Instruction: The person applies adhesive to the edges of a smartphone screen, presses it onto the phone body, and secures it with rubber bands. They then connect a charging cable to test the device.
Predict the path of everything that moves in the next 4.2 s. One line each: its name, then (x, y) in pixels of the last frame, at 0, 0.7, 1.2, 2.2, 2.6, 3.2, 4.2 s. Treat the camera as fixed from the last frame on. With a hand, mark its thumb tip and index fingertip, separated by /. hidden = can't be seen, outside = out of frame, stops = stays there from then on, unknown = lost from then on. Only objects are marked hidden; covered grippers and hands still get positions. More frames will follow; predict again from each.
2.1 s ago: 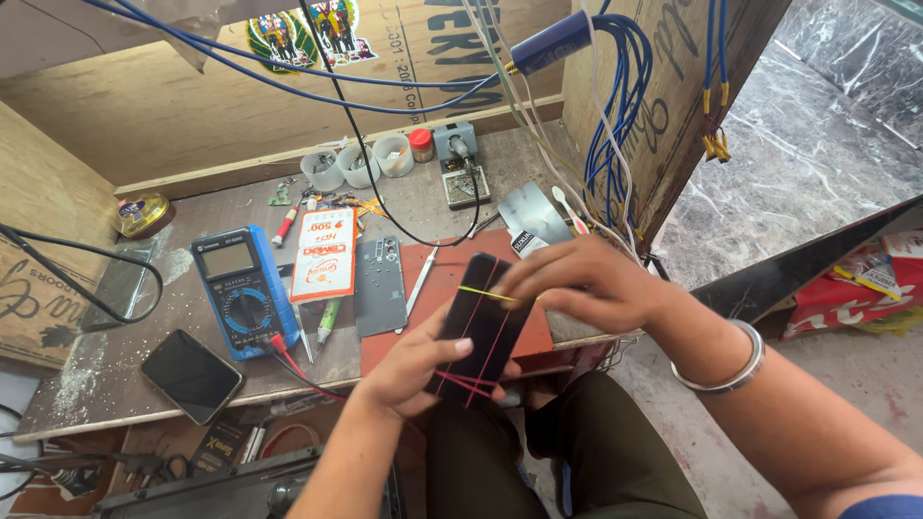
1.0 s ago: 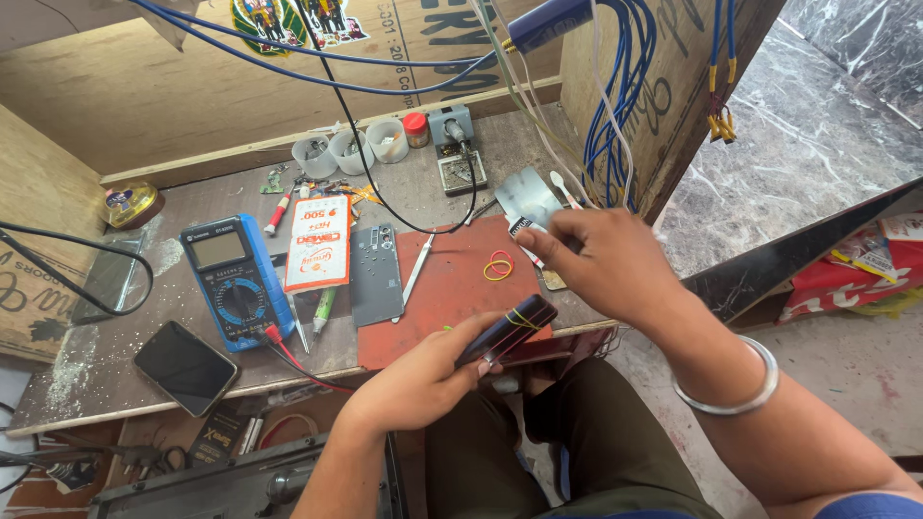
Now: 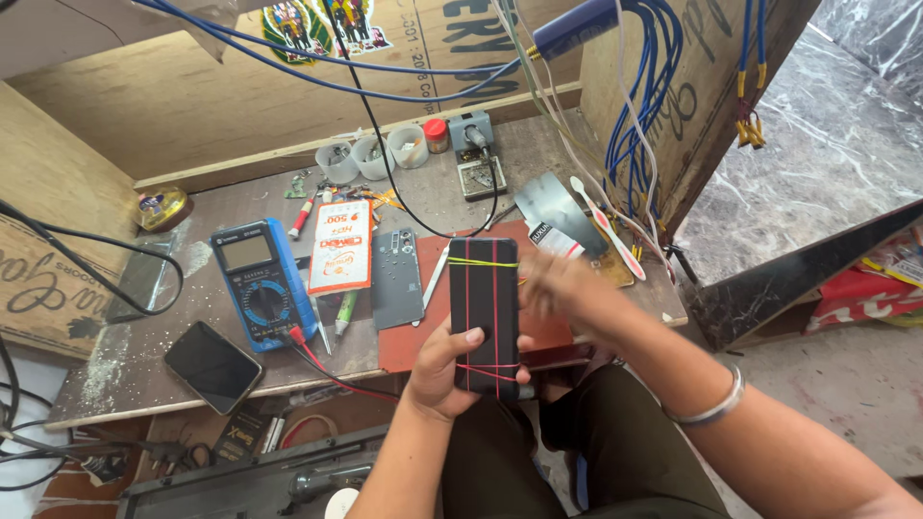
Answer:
black phone wrapped in rubber bands: (485, 317) (453, 307) (485, 318) (495, 324) (475, 287) (474, 284) (589, 278)
green rubber band: hidden (524, 303) (495, 340) (494, 333) (474, 292) (472, 287) (589, 290)
left hand: (479, 331)/(506, 296) (462, 326)/(467, 280) (482, 359)/(492, 303) (447, 330)/(490, 289) (447, 322)/(469, 274) (453, 339)/(470, 272) (499, 325)/(512, 277)
right hand: (529, 262)/(518, 267) (622, 224)/(610, 257) (701, 273)/(637, 245) (537, 344)/(542, 336) (520, 355)/(528, 309) (518, 343)/(524, 321) (602, 299)/(552, 292)

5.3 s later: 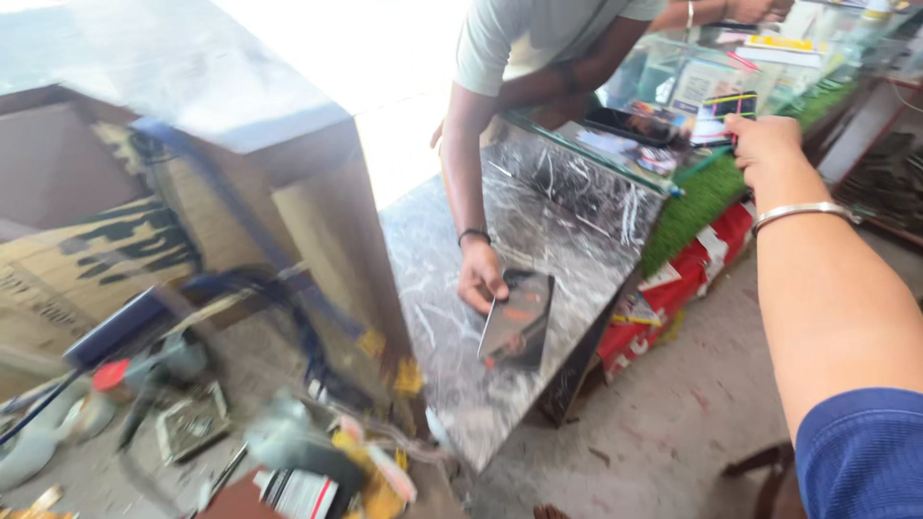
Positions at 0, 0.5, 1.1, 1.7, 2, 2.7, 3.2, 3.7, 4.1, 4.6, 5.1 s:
black phone wrapped in rubber bands: (725, 118) (690, 107) (695, 120) (695, 120) hidden hidden hidden hidden hidden hidden hidden
phone with printed Combo screen film: (516, 320) (516, 320) (513, 323) (490, 471) outside outside outside outside outside stops
right hand: (712, 92)/(721, 108) (694, 99)/(701, 105) (516, 273)/(531, 252) (537, 397)/(523, 367) outside outside outside outside outside outside outside

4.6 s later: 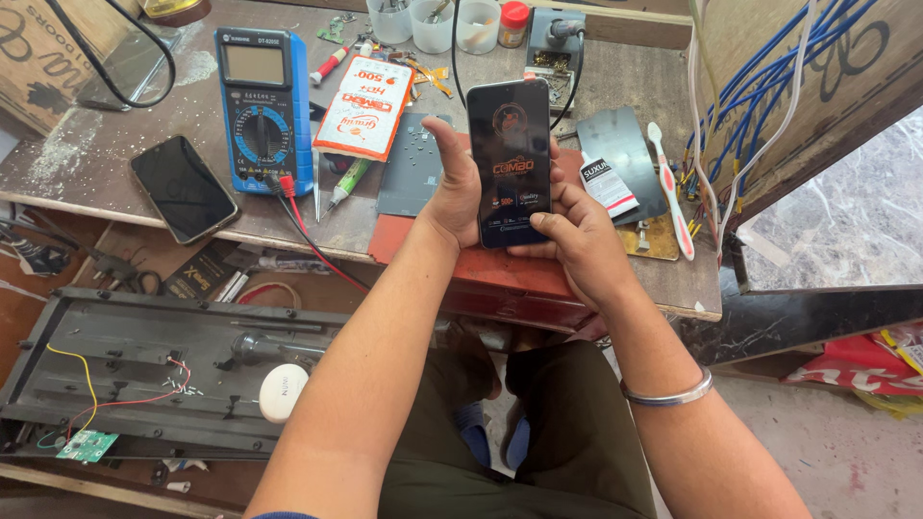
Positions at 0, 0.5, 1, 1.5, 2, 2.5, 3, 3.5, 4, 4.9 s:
phone with printed Combo screen film: (511, 163) (510, 164) (511, 168) (500, 162) (491, 164) (491, 165) (497, 162) (517, 168) (512, 192) (508, 193)
charging cable with teal plug: hidden hidden hidden hidden hidden (712, 269) (712, 367) (726, 387) (690, 341) (673, 336)
left hand: (421, 127)/(545, 140) (417, 127)/(547, 140) (417, 129)/(549, 147) (405, 127)/(530, 125) (472, 131)/(517, 107) (479, 139)/(518, 122) (485, 135)/(521, 127) (493, 122)/(529, 122) (477, 146)/(519, 145) (472, 147)/(528, 150)
right hand: (537, 215)/(524, 194) (538, 212)/(525, 195) (537, 213)/(526, 200) (538, 209)/(543, 190) (748, 324)/(734, 331) (711, 291)/(724, 290) (672, 421)/(672, 422) (865, 401)/outside (569, 291)/(558, 259) (550, 278)/(555, 264)

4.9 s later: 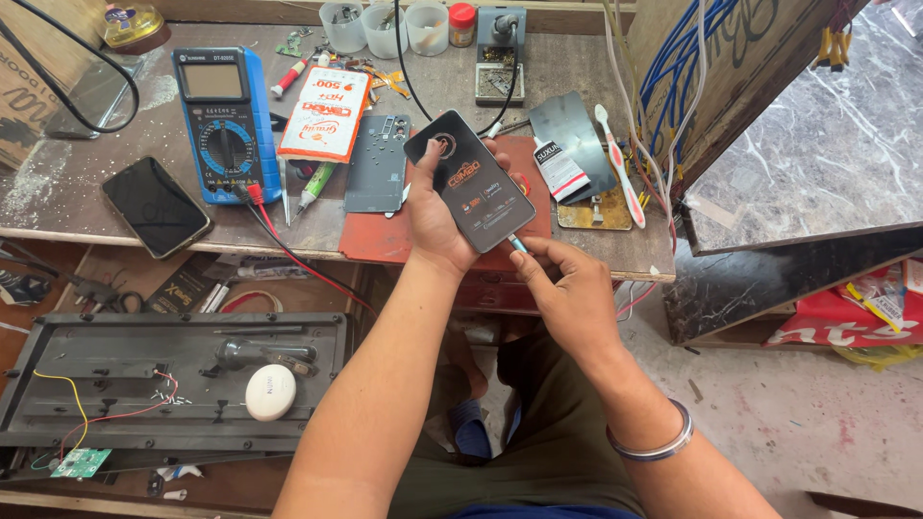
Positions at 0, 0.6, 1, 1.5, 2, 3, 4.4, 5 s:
phone with printed Combo screen film: (469, 182) (472, 178) (489, 186) (492, 188) (505, 192) (512, 196) stops
charging cable with teal plug: (635, 300) (628, 297) (577, 333) stops
left hand: (430, 141)/(484, 140) (422, 143)/(495, 139) (415, 139)/(522, 141) (415, 146)/(524, 142) (440, 147)/(536, 146) (447, 147)/(543, 141) (449, 144)/(536, 128) (445, 141)/(543, 152)
right hand: (516, 258)/(521, 245) (514, 259)/(521, 248) (582, 359)/(583, 350) (567, 413)/(566, 405) (592, 418)/(591, 411) (584, 418)/(585, 410) (571, 375)/(572, 368) unknown

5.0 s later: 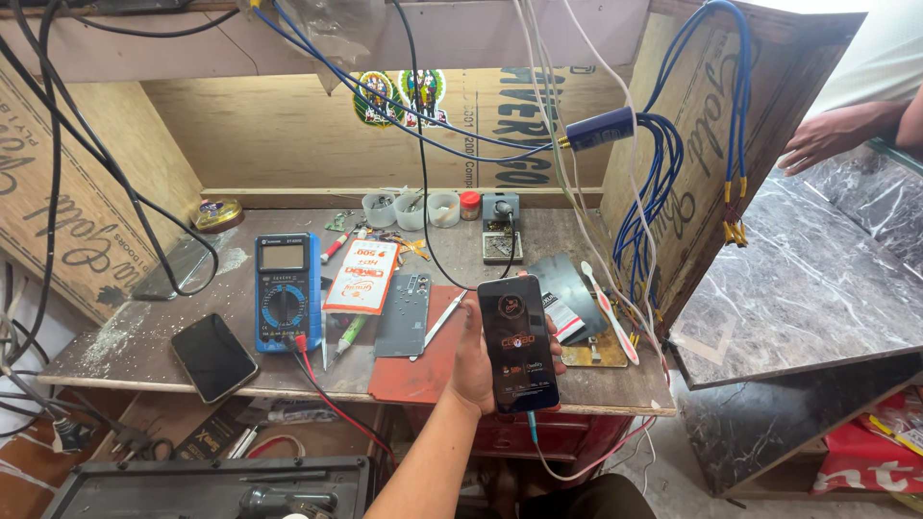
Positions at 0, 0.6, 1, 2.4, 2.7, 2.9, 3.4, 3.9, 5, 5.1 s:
phone with printed Combo screen film: (518, 345) (516, 345) (517, 344) (500, 342) (489, 332) (497, 342) (524, 366) (526, 371) (488, 358) (489, 358)
left hand: (460, 301)/(541, 307) (461, 303)/(537, 294) (464, 303)/(536, 286) (444, 311)/(504, 293) (469, 330)/(503, 295) (478, 341)/(514, 298) (508, 362)/(541, 324) (510, 363)/(537, 330) (449, 324)/(443, 310) (448, 325)/(442, 310)

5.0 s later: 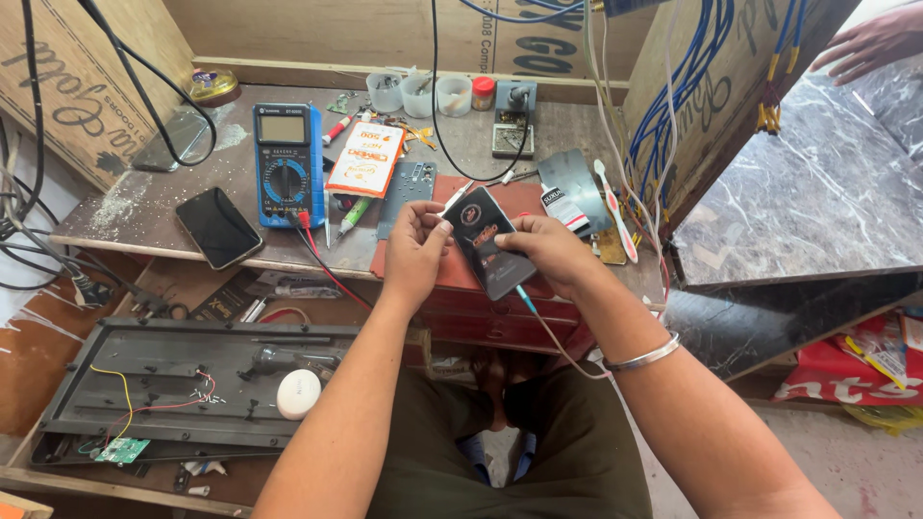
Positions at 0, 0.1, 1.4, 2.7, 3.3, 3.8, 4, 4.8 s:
small bottle with black and white label: (564, 211) (564, 211) (559, 186) (478, 379) (477, 390) (470, 378) (475, 392) (519, 425)
small white bottle cap: hidden hidden hidden (558, 304) (546, 391) (564, 426) (590, 403) (568, 408)
left hand: (453, 208)/(448, 194) (452, 209)/(446, 194) (484, 236)/(477, 219) (516, 376)/(495, 357) (520, 388)/(491, 364) (507, 393)/(487, 365) (502, 394)/(487, 370) (533, 429)/(523, 407)
right hand: (489, 232)/(483, 232) (491, 240)/(488, 239) (539, 195)/(555, 169) (566, 314)/(557, 300) (547, 405)/(550, 387) (563, 432)/(563, 419) (587, 416)/(588, 398) (573, 421)/(569, 395)

